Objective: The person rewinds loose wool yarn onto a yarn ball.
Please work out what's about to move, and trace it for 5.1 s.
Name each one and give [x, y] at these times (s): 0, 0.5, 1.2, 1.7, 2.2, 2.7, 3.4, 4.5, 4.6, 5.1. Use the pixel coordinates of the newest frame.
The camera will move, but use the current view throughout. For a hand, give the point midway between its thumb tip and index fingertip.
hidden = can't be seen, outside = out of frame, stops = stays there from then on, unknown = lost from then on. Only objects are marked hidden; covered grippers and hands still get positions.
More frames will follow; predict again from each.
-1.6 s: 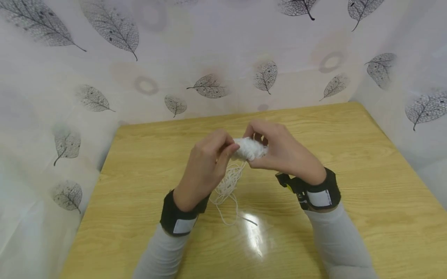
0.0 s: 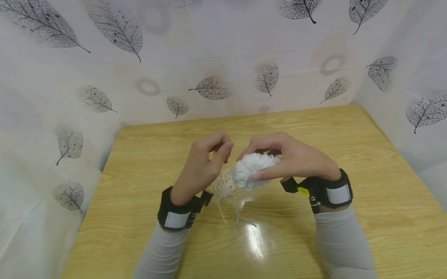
white yarn ball: [254, 170] [254, 142] [258, 131] [262, 142] [251, 171] [256, 145] [255, 130] [252, 164] [254, 161] [258, 138]
loose white yarn: [226, 188] [232, 184] [232, 190] [229, 192] [227, 193] [232, 189] [233, 195] [224, 197] [224, 198] [229, 204]
left hand: [231, 151] [241, 160] [248, 166] [247, 166] [237, 158] [242, 160] [250, 161] [238, 156] [238, 156] [249, 166]
right hand: [246, 167] [246, 143] [258, 126] [258, 134] [244, 170] [247, 148] [257, 127] [247, 165] [248, 162] [249, 137]

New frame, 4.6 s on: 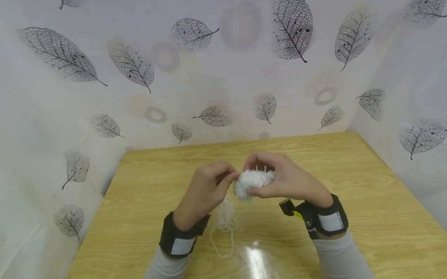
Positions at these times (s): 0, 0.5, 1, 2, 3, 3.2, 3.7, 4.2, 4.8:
white yarn ball: [253, 183] [256, 161] [269, 144] [252, 181] [260, 146] [262, 145] [258, 154] [252, 181] [250, 165]
loose white yarn: [225, 218] [230, 223] [230, 224] [228, 216] [236, 219] [238, 219] [236, 214] [232, 212] [227, 213]
left hand: [238, 178] [248, 187] [253, 190] [231, 169] [252, 185] [253, 184] [245, 177] [235, 178] [236, 181]
right hand: [247, 184] [248, 160] [270, 136] [247, 176] [264, 141] [268, 140] [263, 149] [249, 175] [247, 168]

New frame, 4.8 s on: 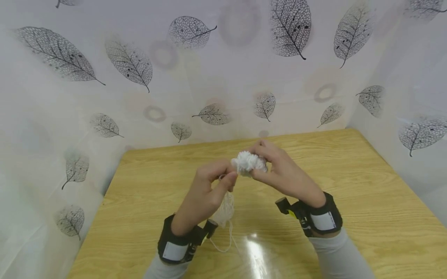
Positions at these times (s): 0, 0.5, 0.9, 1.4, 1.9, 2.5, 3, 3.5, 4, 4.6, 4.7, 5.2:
white yarn ball: [249, 164] [254, 151] [263, 141] [265, 140] [253, 176] [253, 170] [249, 150] [263, 138] [244, 181] [250, 164] [252, 160] [256, 147]
loose white yarn: [226, 212] [226, 216] [227, 218] [227, 218] [224, 212] [224, 214] [228, 228] [234, 218] [225, 212] [227, 217] [229, 217] [234, 214]
left hand: [235, 180] [241, 183] [242, 184] [244, 184] [233, 174] [234, 178] [248, 185] [248, 182] [231, 169] [237, 177] [240, 180] [244, 181]
right hand: [246, 166] [253, 149] [268, 136] [268, 134] [257, 174] [256, 170] [255, 152] [269, 139] [248, 180] [245, 160] [243, 157] [255, 139]

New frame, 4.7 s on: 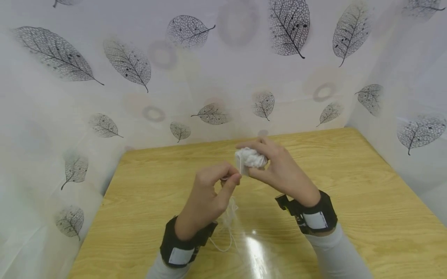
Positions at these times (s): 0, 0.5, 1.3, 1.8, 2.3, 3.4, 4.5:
white yarn ball: [251, 160] [255, 147] [253, 190] [253, 173] [262, 160] [245, 193] [258, 143]
loose white yarn: [228, 216] [233, 214] [223, 218] [224, 218] [221, 226] [219, 222] [225, 233]
left hand: [239, 180] [243, 181] [233, 174] [231, 173] [239, 175] [233, 175] [252, 197]
right hand: [242, 157] [254, 139] [245, 184] [247, 176] [260, 159] [242, 192] [257, 145]

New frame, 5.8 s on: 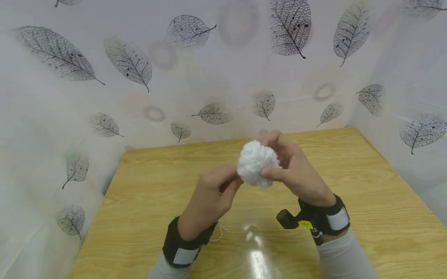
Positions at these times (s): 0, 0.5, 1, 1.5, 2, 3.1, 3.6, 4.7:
white yarn ball: [257, 164] [254, 150] [245, 175] [246, 186] [257, 152] [243, 195] [252, 159] [240, 183]
left hand: [245, 178] [250, 185] [233, 179] [229, 171] [246, 178] [229, 172] [236, 172] [228, 174]
right hand: [259, 163] [256, 152] [245, 178] [239, 177] [251, 147] [241, 193] [250, 154] [237, 186]

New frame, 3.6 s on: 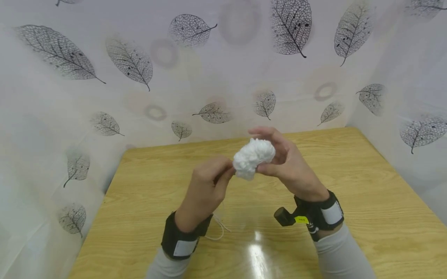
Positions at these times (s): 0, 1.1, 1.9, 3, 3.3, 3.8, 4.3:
white yarn ball: [253, 158] [241, 182] [255, 155] [249, 184] [258, 177] [261, 151] [251, 155]
left hand: [237, 170] [229, 173] [243, 176] [227, 170] [233, 172] [250, 183] [245, 182]
right hand: [250, 153] [237, 185] [253, 155] [246, 185] [255, 174] [261, 148] [251, 156]

